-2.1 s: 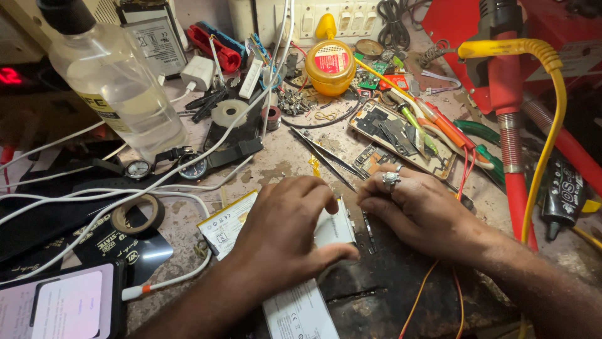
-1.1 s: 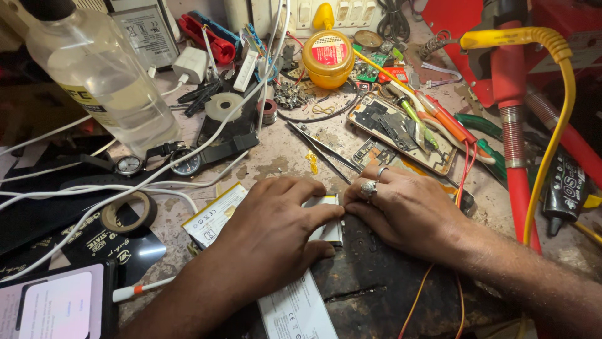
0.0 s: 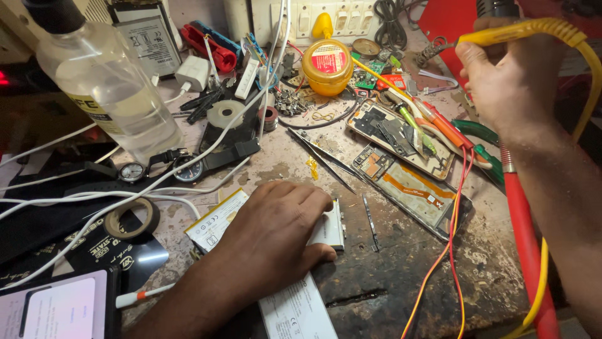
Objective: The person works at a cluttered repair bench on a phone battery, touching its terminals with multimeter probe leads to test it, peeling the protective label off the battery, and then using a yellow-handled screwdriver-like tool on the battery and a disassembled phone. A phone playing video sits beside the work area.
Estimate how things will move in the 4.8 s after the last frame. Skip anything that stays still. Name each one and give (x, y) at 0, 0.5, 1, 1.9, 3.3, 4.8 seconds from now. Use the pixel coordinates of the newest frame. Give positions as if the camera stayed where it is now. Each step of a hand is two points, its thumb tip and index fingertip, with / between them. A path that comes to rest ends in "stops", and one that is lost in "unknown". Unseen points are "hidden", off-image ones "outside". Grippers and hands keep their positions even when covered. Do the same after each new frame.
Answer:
yellow-handled soldering iron: (487, 37) (526, 62) (560, 68) (501, 77) (529, 77) (522, 97)
black tweezers: (323, 156) (323, 156) (341, 171) (299, 134) (341, 151) (354, 177)
left hand: (330, 259)/(324, 210) (298, 177)/(301, 167) (329, 169)/(327, 165) (311, 140)/(300, 119) (361, 173)/(330, 87) (372, 195)/(367, 183)
right hand: (462, 40)/(473, 31) (544, 64)/(530, 67) (571, 63)/(537, 74) (478, 71)/(474, 80) (510, 74)/(508, 76) (531, 93)/(514, 93)

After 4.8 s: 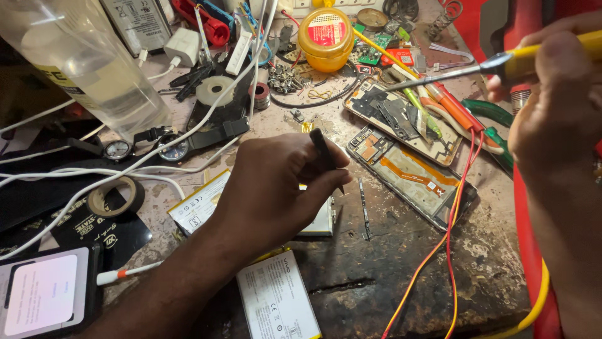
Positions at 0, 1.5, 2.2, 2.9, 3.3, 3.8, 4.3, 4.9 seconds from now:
yellow-handled soldering iron: (531, 62) (474, 222) (456, 222) (463, 209) (457, 220) (452, 246) (443, 241) (444, 224)
black tweezers: (326, 158) (305, 163) (302, 165) (301, 165) (299, 162) (291, 162) stops
left hand: (345, 178)/(341, 165) (321, 183)/(317, 172) (318, 186)/(311, 178) (318, 187)/(311, 178) (313, 184)/(308, 173) (306, 181)/(303, 169) (304, 180)/(299, 171) (304, 180)/(298, 171)
right hand: (545, 58)/(526, 60) (482, 222)/(481, 212) (456, 220)/(463, 203) (476, 199)/(480, 207) (473, 208)/(475, 212) (468, 242)/(475, 239) (457, 238)/(465, 241) (463, 223)/(467, 219)

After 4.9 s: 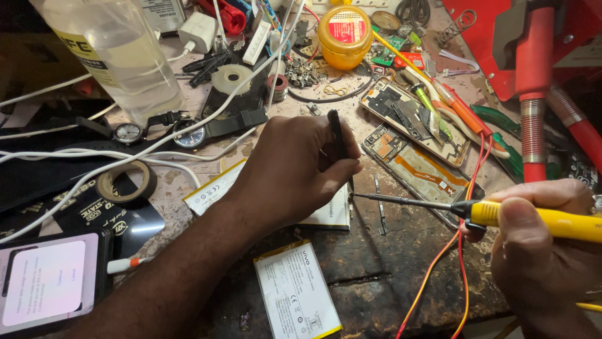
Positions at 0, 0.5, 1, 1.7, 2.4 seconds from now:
yellow-handled soldering iron: (496, 214) (494, 210) (492, 212) (484, 203) (488, 196)
right hand: (521, 212)/(515, 211) (518, 196)/(510, 206) (509, 196)/(505, 208) (499, 185)/(499, 193) (509, 179)/(505, 182)

